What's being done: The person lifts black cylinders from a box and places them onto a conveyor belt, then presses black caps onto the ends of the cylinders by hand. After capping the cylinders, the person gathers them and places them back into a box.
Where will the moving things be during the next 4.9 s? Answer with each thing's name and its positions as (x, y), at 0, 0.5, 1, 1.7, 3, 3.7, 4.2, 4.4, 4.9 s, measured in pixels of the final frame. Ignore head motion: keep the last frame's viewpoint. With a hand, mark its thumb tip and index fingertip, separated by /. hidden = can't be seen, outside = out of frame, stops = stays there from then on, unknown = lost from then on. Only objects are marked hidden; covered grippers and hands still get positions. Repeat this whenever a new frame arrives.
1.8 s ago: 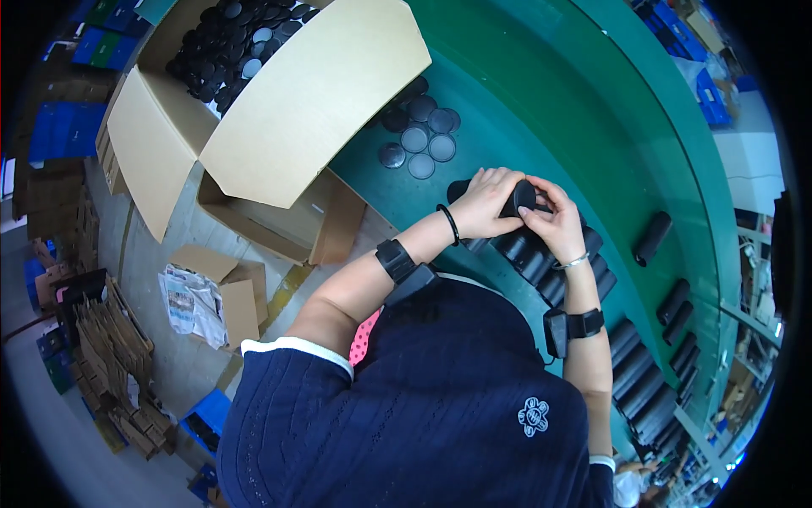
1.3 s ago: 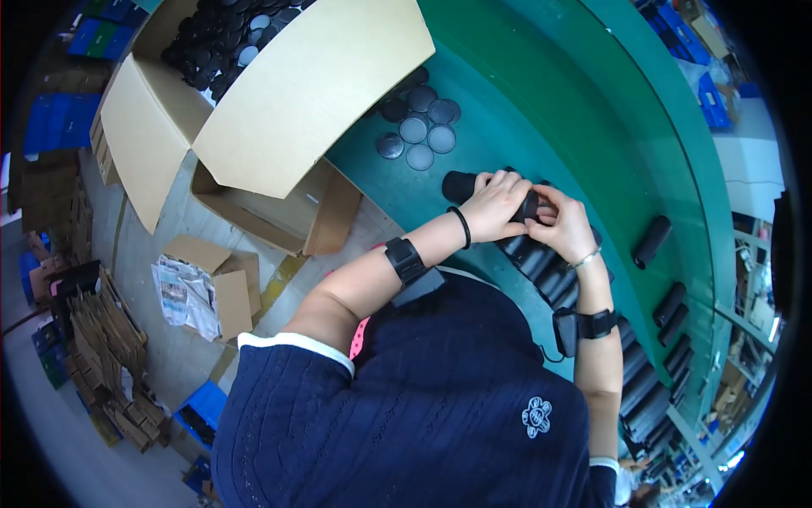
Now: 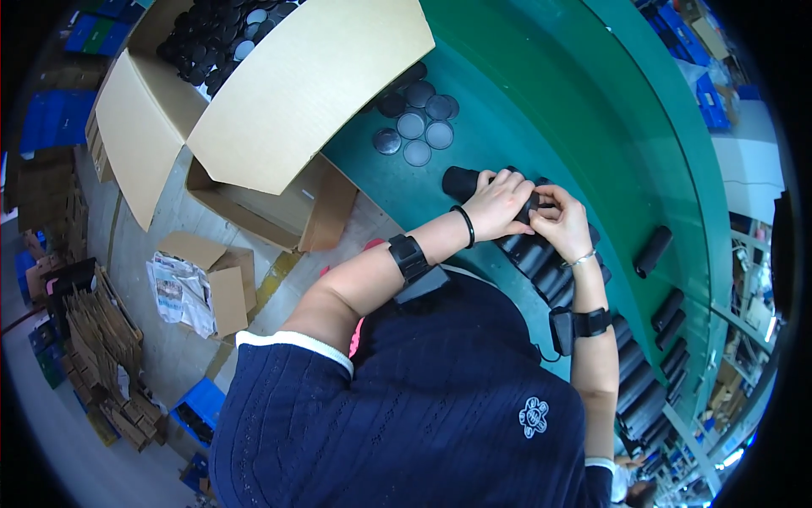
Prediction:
black cylinder: (488, 192) (489, 191) (486, 188) (427, 173) (475, 209) (464, 208) (465, 212) (466, 208) (482, 192)
round black cap: (533, 203) (534, 204) (539, 192) (458, 162) stops
round black cap: (439, 107) (439, 107) (439, 107) (436, 109) (520, 225) (512, 234) (507, 241) (505, 244) (560, 232)
left hand: (525, 230)/(532, 189) (521, 225)/(532, 188) (528, 220)/(529, 179) (448, 192)/(434, 148) (484, 238)/(493, 188) (475, 236)/(464, 213) (472, 240)/(457, 218) (473, 236)/(467, 205) (493, 220)/(495, 166)
right hand: (532, 216)/(536, 190) (531, 220)/(538, 189) (546, 200)/(539, 179) (449, 111)/(445, 102) (524, 232)/(515, 196) (499, 266)/(477, 222) (499, 255)/(485, 221) (506, 262)/(495, 212) (585, 232)/(555, 191)

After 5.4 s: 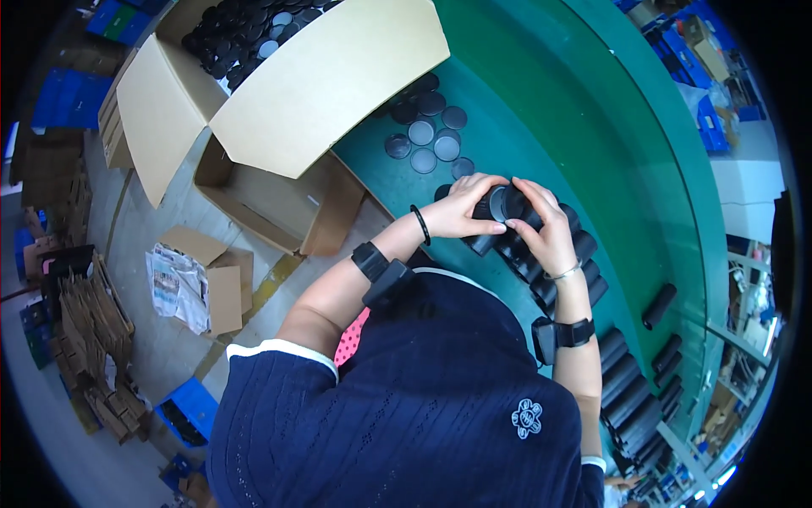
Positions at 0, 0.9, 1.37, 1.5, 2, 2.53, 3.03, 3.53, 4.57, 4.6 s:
black cylinder: (475, 201) (467, 201) (466, 201) (466, 199) (468, 200) (465, 196) (526, 196) (593, 217) (551, 211) (553, 213)
round black cap: (514, 202) (502, 207) (500, 207) (500, 205) (500, 210) (484, 209) (513, 163) (569, 185) (560, 210) (561, 212)
right hand: (518, 222)/(519, 182) (512, 228)/(515, 196) (511, 229)/(514, 196) (511, 230)/(514, 197) (503, 229)/(508, 198) (494, 215)/(486, 199) (501, 245)/(517, 186) (574, 253)/(597, 216) (567, 215)/(561, 207) (544, 215)/(537, 207)

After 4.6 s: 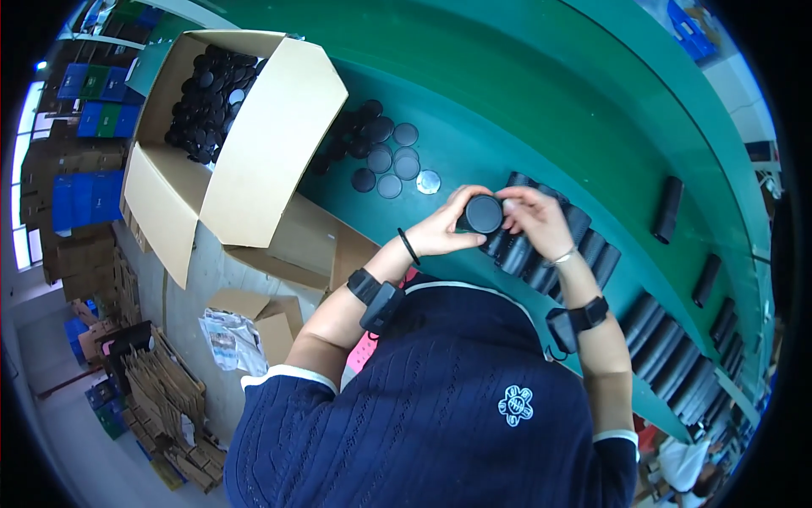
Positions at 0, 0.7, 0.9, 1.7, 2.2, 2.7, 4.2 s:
black cylinder: (478, 216) (513, 173) (608, 167) (619, 174) (642, 175) (638, 196) (638, 196)
black cylinder: (502, 216) (502, 216) (518, 219) (506, 215) (473, 193) (479, 219) (441, 215)
round black cap: (483, 213) (500, 130) (604, 126) (601, 149) (643, 152) (634, 161) (634, 161)
left hand: (484, 237)/(490, 195) (446, 124)/(493, 121) (553, 209)/(532, 165) (511, 213)/(512, 165) (480, 218)/(485, 171) (493, 232)/(495, 195) (456, 224)/(461, 188)
right hand: (508, 206)/(500, 199) (510, 223)/(536, 165) (595, 198)/(623, 172) (616, 204)/(643, 179) (627, 189)/(634, 175) (499, 210)/(502, 201) (472, 205)/(462, 188)

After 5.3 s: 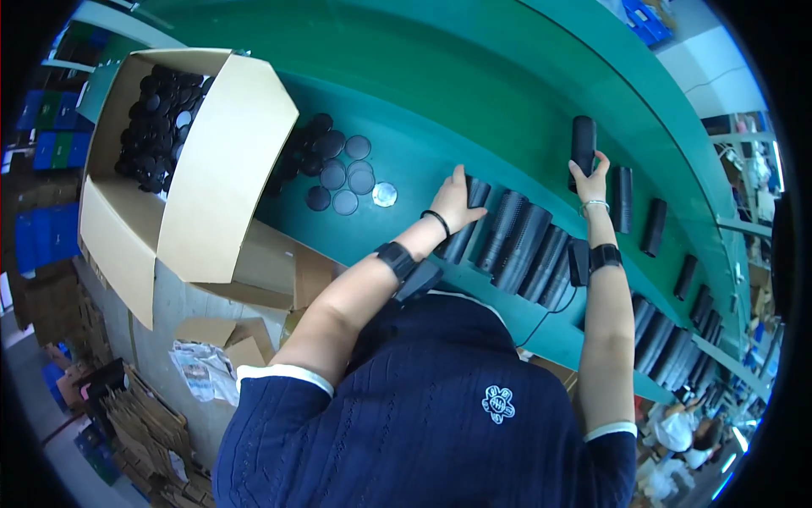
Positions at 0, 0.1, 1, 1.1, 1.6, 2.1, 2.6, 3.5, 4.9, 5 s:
black cylinder: (582, 152) (585, 152) (610, 170) stops
black cylinder: (462, 220) (459, 225) (451, 229) (432, 216) (582, 161) (531, 120) (565, 146) stops
black cylinder: (499, 230) (499, 230) (499, 230) (499, 230) (505, 229) (458, 195) (457, 224) (453, 131) (432, 61) (432, 61)
black cylinder: (520, 248) (520, 248) (520, 248) (520, 248) (520, 248) (520, 248) (520, 248) (506, 235) (455, 228) (455, 228)
left hand: (486, 213)/(459, 166) (477, 225)/(469, 180) (455, 233)/(453, 199) (436, 196)/(436, 178) (544, 254)/(540, 201) (466, 216)/(457, 165) (467, 246)/(464, 198) (464, 141)/(437, 109) (465, 249)/(468, 208) (465, 249)/(467, 209)
right hand: (571, 163)/(595, 152) (574, 164)/(597, 152) (460, 207)/(458, 195) (462, 206)/(467, 181) (572, 172)/(595, 159) (517, 147)/(539, 122) (477, 211)/(470, 199) (482, 217)/(507, 178) (477, 228)/(476, 217) (476, 228)/(476, 218)

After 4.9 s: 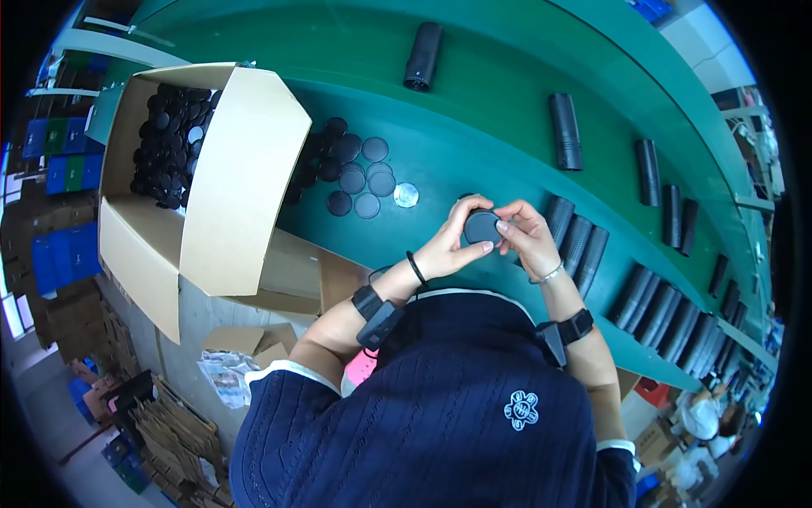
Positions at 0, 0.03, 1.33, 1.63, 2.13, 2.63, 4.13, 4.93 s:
black cylinder: (478, 226) (479, 226) (480, 167) (379, 33) (380, 47) stops
black cylinder: (551, 232) (551, 232) (551, 232) (551, 232) (554, 220) (495, 210) (481, 223) (472, 216)
left hand: (490, 247)/(490, 204) (490, 247)/(490, 206) (475, 192)/(471, 149) (393, 63)/(359, 44) (458, 92)/(451, 81) (500, 239)/(501, 188) (494, 244)/(494, 196) (490, 242)/(491, 198)
right hand: (501, 225)/(500, 213) (500, 224)/(500, 214) (495, 200)/(515, 160) (579, 219)/(579, 211) (533, 234)/(570, 199) (522, 214)/(512, 202) (490, 245)/(501, 199) (502, 226)/(496, 201)

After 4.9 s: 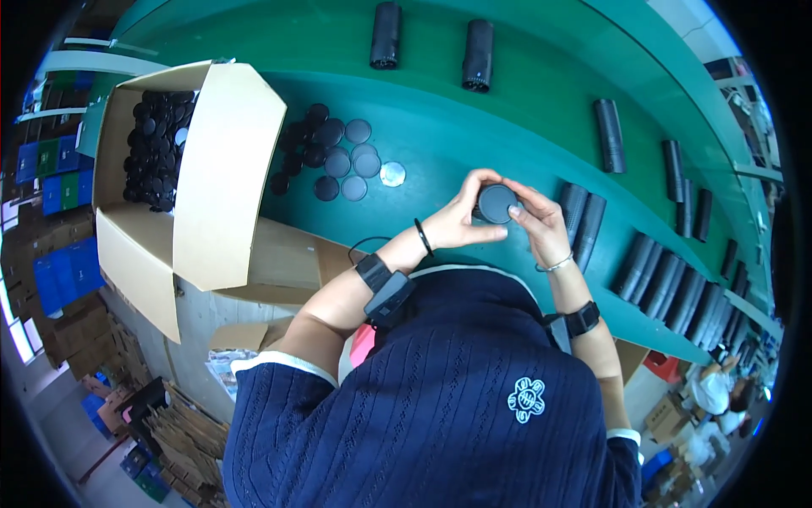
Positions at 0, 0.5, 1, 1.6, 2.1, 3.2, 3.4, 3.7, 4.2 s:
black cylinder: (495, 204) (486, 196) (482, 177) (464, 175) (459, 179) (442, 181) (439, 166) (434, 160) (421, 173)
left hand: (501, 224)/(500, 180) (502, 220)/(493, 171) (489, 203)/(482, 154) (479, 203)/(471, 154) (476, 208)/(467, 160) (451, 177)/(454, 144) (452, 188)/(452, 145) (446, 186)/(445, 139) (412, 141)/(442, 141)
right hand: (513, 207)/(505, 182) (503, 197)/(500, 170) (480, 202)/(493, 153) (465, 204)/(476, 150) (473, 200)/(473, 160) (479, 154)/(467, 144) (476, 161)/(465, 146) (472, 167)/(464, 148) (459, 162)/(450, 143)

